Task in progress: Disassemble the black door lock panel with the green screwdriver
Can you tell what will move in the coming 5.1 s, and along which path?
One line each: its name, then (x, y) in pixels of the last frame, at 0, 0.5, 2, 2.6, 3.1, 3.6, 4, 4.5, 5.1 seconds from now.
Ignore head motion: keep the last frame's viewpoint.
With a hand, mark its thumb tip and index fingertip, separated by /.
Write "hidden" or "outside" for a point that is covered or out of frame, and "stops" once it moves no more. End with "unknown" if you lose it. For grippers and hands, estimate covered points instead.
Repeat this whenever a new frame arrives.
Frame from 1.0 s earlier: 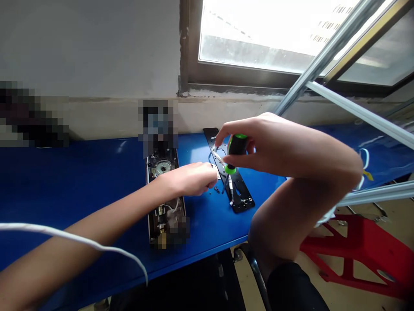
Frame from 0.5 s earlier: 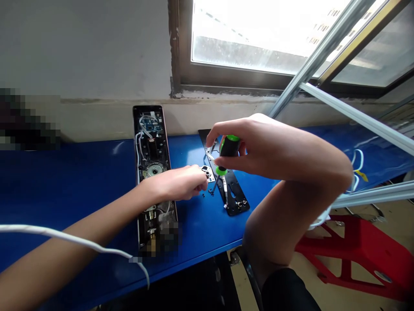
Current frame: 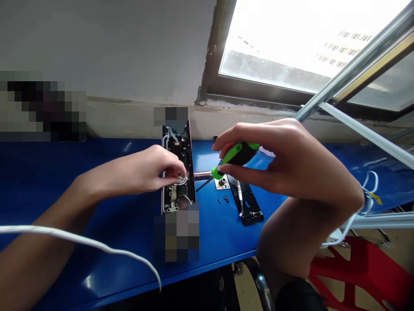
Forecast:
green and black screwdriver: (228, 164) (207, 161) (206, 164) (204, 163) (204, 163) (204, 163) (204, 165) (201, 161) (202, 160)
left hand: (179, 180)/(186, 182) (172, 188)/(183, 187) (166, 195)/(181, 185) (167, 193)/(174, 191) (169, 193)/(180, 185) (167, 194)/(178, 186) (166, 189)/(173, 185) (165, 190)/(177, 185) (171, 179)/(170, 182)
right hand: (226, 169)/(215, 155) (208, 166)/(200, 159) (204, 169)/(181, 150) (189, 167)/(186, 151) (192, 163)/(185, 149) (192, 163)/(184, 149) (192, 174)/(179, 148) (192, 168)/(176, 144) (180, 176)/(180, 154)

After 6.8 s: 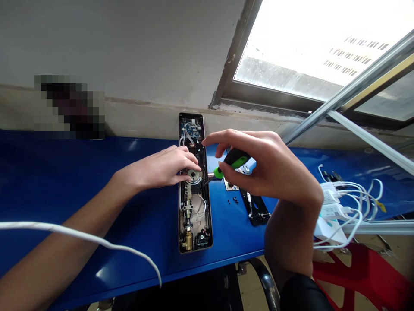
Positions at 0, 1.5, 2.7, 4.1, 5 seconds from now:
green and black screwdriver: (228, 163) (232, 164) (244, 158) (298, 174) (265, 171)
left hand: (192, 178)/(202, 176) (192, 182)/(200, 177) (199, 190)/(207, 183) (227, 194)/(228, 200) (201, 183)/(203, 186)
right hand: (227, 166)/(205, 149) (217, 173)/(207, 158) (246, 168)/(231, 151) (279, 179)/(269, 164) (256, 174)/(244, 160)

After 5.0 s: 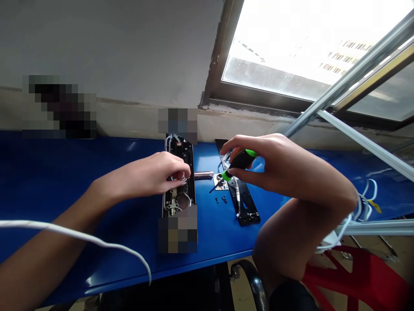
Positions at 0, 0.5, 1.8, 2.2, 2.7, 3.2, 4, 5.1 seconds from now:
green and black screwdriver: (235, 166) (194, 151) (199, 190) (184, 206) stops
black door lock panel: (179, 183) (179, 183) (179, 183) (179, 183) (177, 181) (171, 190) (162, 206) (161, 204)
left hand: (184, 182)/(187, 184) (162, 188)/(158, 190) (169, 190)/(164, 195) (170, 182)/(161, 187) (161, 175)/(154, 178) (155, 180)/(149, 181) (149, 181)/(141, 178) (152, 164)/(147, 166)
right hand: (233, 171)/(222, 157) (209, 160)/(206, 153) (201, 191)/(195, 186) (202, 178)/(197, 166) (191, 164)/(189, 135) (188, 174)/(185, 140) (177, 167)/(168, 154) (160, 153)/(156, 152)

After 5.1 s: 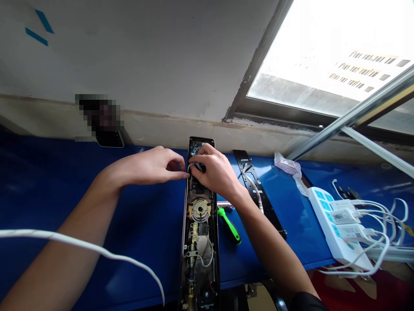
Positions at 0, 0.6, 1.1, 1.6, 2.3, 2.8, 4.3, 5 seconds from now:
left hand: (189, 177)/(180, 178) (192, 181)/(181, 181) (187, 181)/(180, 188) (184, 177)/(179, 183) (185, 179)/(180, 186) (183, 173)/(179, 179) (193, 169)/(186, 169) (188, 177)/(179, 179)
right hand: (192, 166)/(188, 164) (193, 163)/(189, 165) (193, 164)/(187, 166) (194, 171)/(189, 173) (214, 142)/(214, 134) (209, 143)/(205, 139) (210, 149)/(209, 133) (214, 148)/(213, 131)

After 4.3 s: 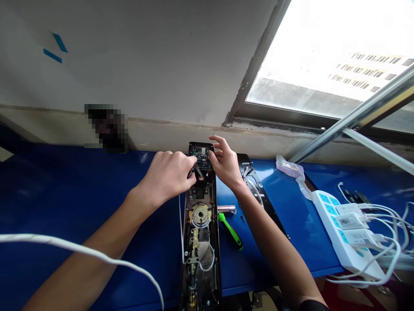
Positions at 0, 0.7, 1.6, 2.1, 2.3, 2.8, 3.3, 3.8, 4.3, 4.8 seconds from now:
left hand: (193, 173)/(187, 173) (189, 181)/(180, 183) (193, 173)/(187, 164) (194, 174)/(189, 167) (195, 174)/(189, 167) (202, 177)/(192, 178) (196, 185)/(195, 178) (197, 187)/(195, 169) (197, 188)/(197, 166) (196, 189)/(198, 166)
right hand: (210, 153)/(209, 138) (214, 152)/(213, 136) (199, 176)/(201, 174) (200, 173)/(207, 177) (200, 171)/(205, 173) (216, 181)/(222, 175) (217, 184)/(215, 177) (218, 182)/(212, 176) (212, 180)/(204, 182) (212, 181)/(207, 188)

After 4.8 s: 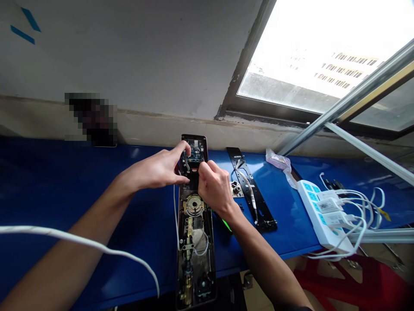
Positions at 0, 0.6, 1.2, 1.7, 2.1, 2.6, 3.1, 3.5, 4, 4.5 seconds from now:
green and black screwdriver: (226, 225) (226, 225) (226, 225) (226, 225) (233, 195) (247, 158) (240, 149) (240, 150) (240, 149) (235, 148)
left hand: (188, 181)/(190, 159) (188, 181)/(188, 160) (189, 180)/(188, 162) (195, 190)/(190, 184) (186, 197)/(183, 187) (175, 209)/(181, 198) (179, 202)/(180, 193) (182, 200)/(181, 191) (181, 199)/(182, 188) (180, 184)/(187, 185)
right hand: (204, 173)/(199, 180) (205, 174)/(204, 185) (218, 171)/(222, 175) (215, 205)/(218, 200) (234, 200)/(230, 195) (240, 157)/(243, 141) (230, 154)/(229, 142) (227, 153)/(227, 142) (228, 150)/(227, 139) (226, 151)/(223, 141)

